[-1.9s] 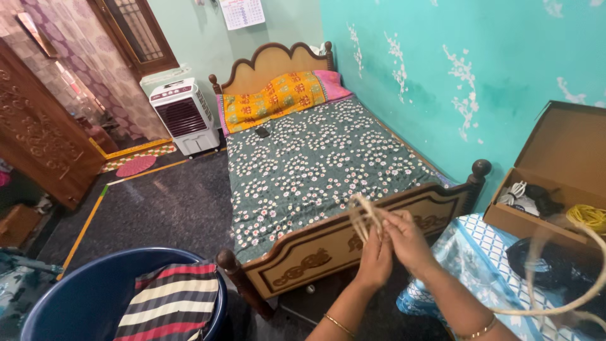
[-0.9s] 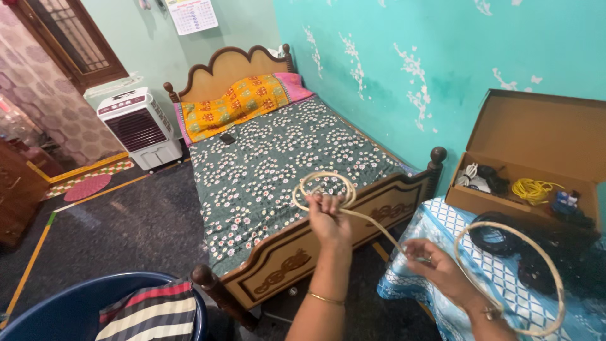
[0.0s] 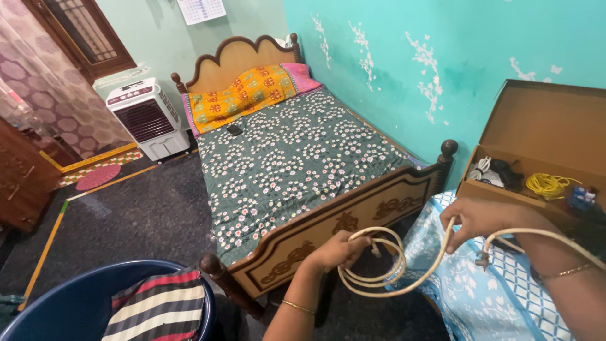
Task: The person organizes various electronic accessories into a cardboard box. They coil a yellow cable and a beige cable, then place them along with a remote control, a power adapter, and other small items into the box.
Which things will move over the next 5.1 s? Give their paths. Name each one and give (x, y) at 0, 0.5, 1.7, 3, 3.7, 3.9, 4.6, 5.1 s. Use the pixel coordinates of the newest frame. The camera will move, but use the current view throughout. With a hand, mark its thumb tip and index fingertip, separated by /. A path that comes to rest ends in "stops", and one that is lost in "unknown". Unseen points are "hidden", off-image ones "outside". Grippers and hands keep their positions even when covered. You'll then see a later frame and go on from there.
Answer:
beige cable: (376, 260) (370, 221) (385, 193) (351, 222) (379, 228) (388, 224) (384, 219) (362, 192)
left hand: (368, 238)/(363, 254) (362, 217)/(370, 229) (385, 205)/(389, 205) (346, 216)/(350, 225) (403, 241)/(410, 256) (409, 241)/(410, 252) (378, 213)/(402, 206) (392, 196)/(389, 202)
right hand: (450, 250)/(449, 237) (421, 198)/(434, 194) (433, 194)/(418, 201) (405, 247)/(423, 252) (387, 213)/(393, 220) (391, 220)/(395, 217) (361, 241)/(389, 204) (442, 230)/(430, 242)

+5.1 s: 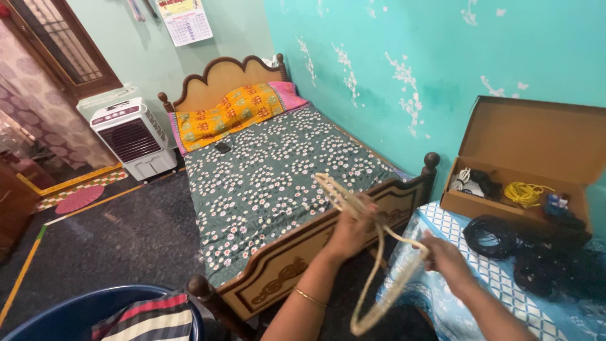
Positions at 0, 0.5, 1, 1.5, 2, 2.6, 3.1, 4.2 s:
beige cable: (348, 203) (335, 196) (355, 211) (356, 259) (360, 241) (366, 234) (385, 223) (405, 224)
left hand: (377, 204)/(374, 211) (330, 180)/(338, 192) (318, 192)/(317, 217) (338, 250)/(333, 254) (378, 229)/(387, 230) (371, 220)/(393, 226) (360, 224)/(374, 248) (383, 209)/(385, 227)
right hand: (428, 237)/(417, 249) (379, 337)/(364, 327) (428, 220)/(417, 214) (446, 296)/(448, 305) (378, 227)/(371, 221) (398, 246)/(396, 237) (404, 269)/(409, 259) (444, 249)/(445, 245)

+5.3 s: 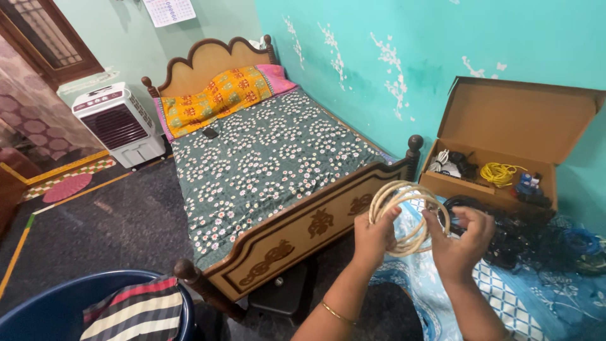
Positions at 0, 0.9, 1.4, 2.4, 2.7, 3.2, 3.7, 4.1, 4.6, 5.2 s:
beige cable: (407, 218) (489, 262) (462, 228) (452, 160) (483, 150) (502, 180) (495, 190) (492, 195) (495, 192) (503, 187)
left hand: (396, 208)/(392, 220) (448, 212)/(439, 239) (427, 199)/(428, 217) (437, 151)/(437, 158) (463, 149)/(453, 137) (479, 181)/(468, 165) (475, 188)/(467, 184) (467, 189)/(463, 173) (460, 181)/(469, 170) (460, 189)/(460, 174)
right hand: (425, 214)/(453, 213) (513, 250)/(479, 234) (482, 218)/(471, 217) (476, 163)/(487, 154) (508, 156)/(518, 149) (525, 182)/(525, 176) (518, 191)/(524, 186) (517, 195)/(523, 192) (518, 193)/(525, 189) (529, 192)/(532, 190)

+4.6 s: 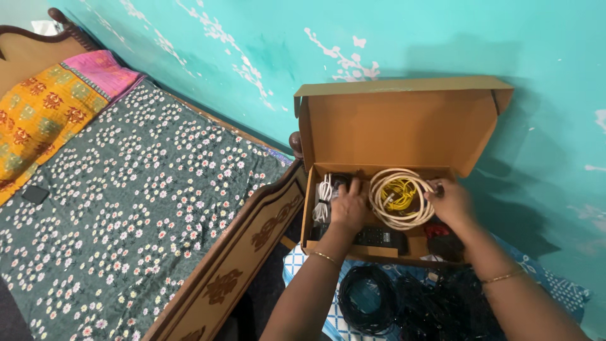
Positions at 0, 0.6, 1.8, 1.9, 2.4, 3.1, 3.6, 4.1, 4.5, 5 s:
beige cable: (401, 199) (408, 192) (393, 189) (385, 199) (385, 199) (380, 206) stops
yellow cable coil: (399, 195) (399, 195) (323, 171) (322, 177) (380, 194) (378, 200) stops
blue cable coil: (501, 293) (501, 293) (501, 293) (501, 293) (501, 293) (501, 293) (501, 293) (501, 293) (557, 283) (597, 340)
left hand: (359, 206)/(366, 185) (362, 213)/(358, 189) (313, 174)/(304, 163) (309, 181)/(303, 174) (375, 195)/(362, 194) (342, 207)/(340, 192) (353, 239)/(345, 208) (421, 300)/(414, 276) (511, 327)/(501, 301) (544, 317)/(526, 272)
right hand: (425, 193)/(431, 184) (437, 192)/(439, 185) (418, 181)/(420, 172) (407, 188)/(412, 181) (402, 181)/(408, 180) (425, 195)/(425, 185) (454, 237)/(457, 225) (498, 285)/(494, 261) (566, 269)/(559, 257) (576, 305)/(565, 266)

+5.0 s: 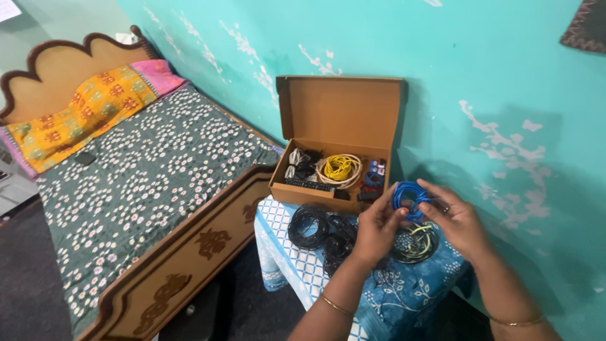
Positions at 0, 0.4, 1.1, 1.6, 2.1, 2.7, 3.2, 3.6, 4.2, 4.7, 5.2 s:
blue cable coil: (411, 200) (407, 169) (376, 175) stops
black and pale green cable bundle: (414, 241) (414, 241) (414, 241) (422, 245) (466, 191) (489, 197) (524, 215) (488, 213) (442, 196) (402, 195) (367, 186)
left hand: (405, 211)/(399, 184) (347, 193)/(348, 182) (382, 206)/(380, 185) (413, 211)/(413, 204) (434, 209)/(427, 194) (397, 159)/(405, 159) (394, 140)/(394, 151) (455, 227)/(416, 176) (421, 194)/(417, 172) (394, 186)/(393, 173) (367, 169)/(364, 162)
right hand: (425, 205)/(424, 182) (415, 167)/(418, 157) (390, 176)/(394, 170) (426, 248)/(429, 233) (488, 199)/(502, 184) (504, 205)/(522, 189) (540, 221)/(561, 215) (505, 216)/(516, 199) (454, 210)/(493, 152) (405, 195)/(415, 176) (381, 178)/(390, 169)

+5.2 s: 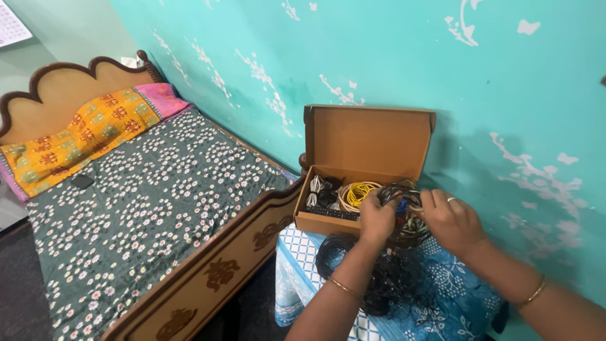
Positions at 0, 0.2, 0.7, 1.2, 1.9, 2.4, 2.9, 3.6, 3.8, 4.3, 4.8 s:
black and pale green cable bundle: (403, 213) (404, 204) (428, 199) (489, 266) (433, 196) (417, 213) (390, 178) (360, 187) (356, 191) (357, 193) (354, 186)
left hand: (399, 196)/(394, 188) (399, 190)/(392, 182) (418, 177)/(411, 174) (443, 215)/(451, 230) (423, 177)/(415, 184) (408, 193)/(405, 195) (327, 183)/(330, 184) (332, 181)/(326, 165) (341, 196)/(343, 183) (340, 195)/(342, 181) (331, 211)/(331, 206)
right hand: (418, 206)/(428, 197) (429, 205)/(426, 196) (454, 217)/(463, 209) (537, 163)/(527, 173) (430, 185)/(454, 158) (421, 207)/(413, 203) (404, 162)/(406, 169) (371, 177)/(379, 186) (365, 184)/(375, 186) (371, 181)/(383, 179) (391, 213)/(393, 211)

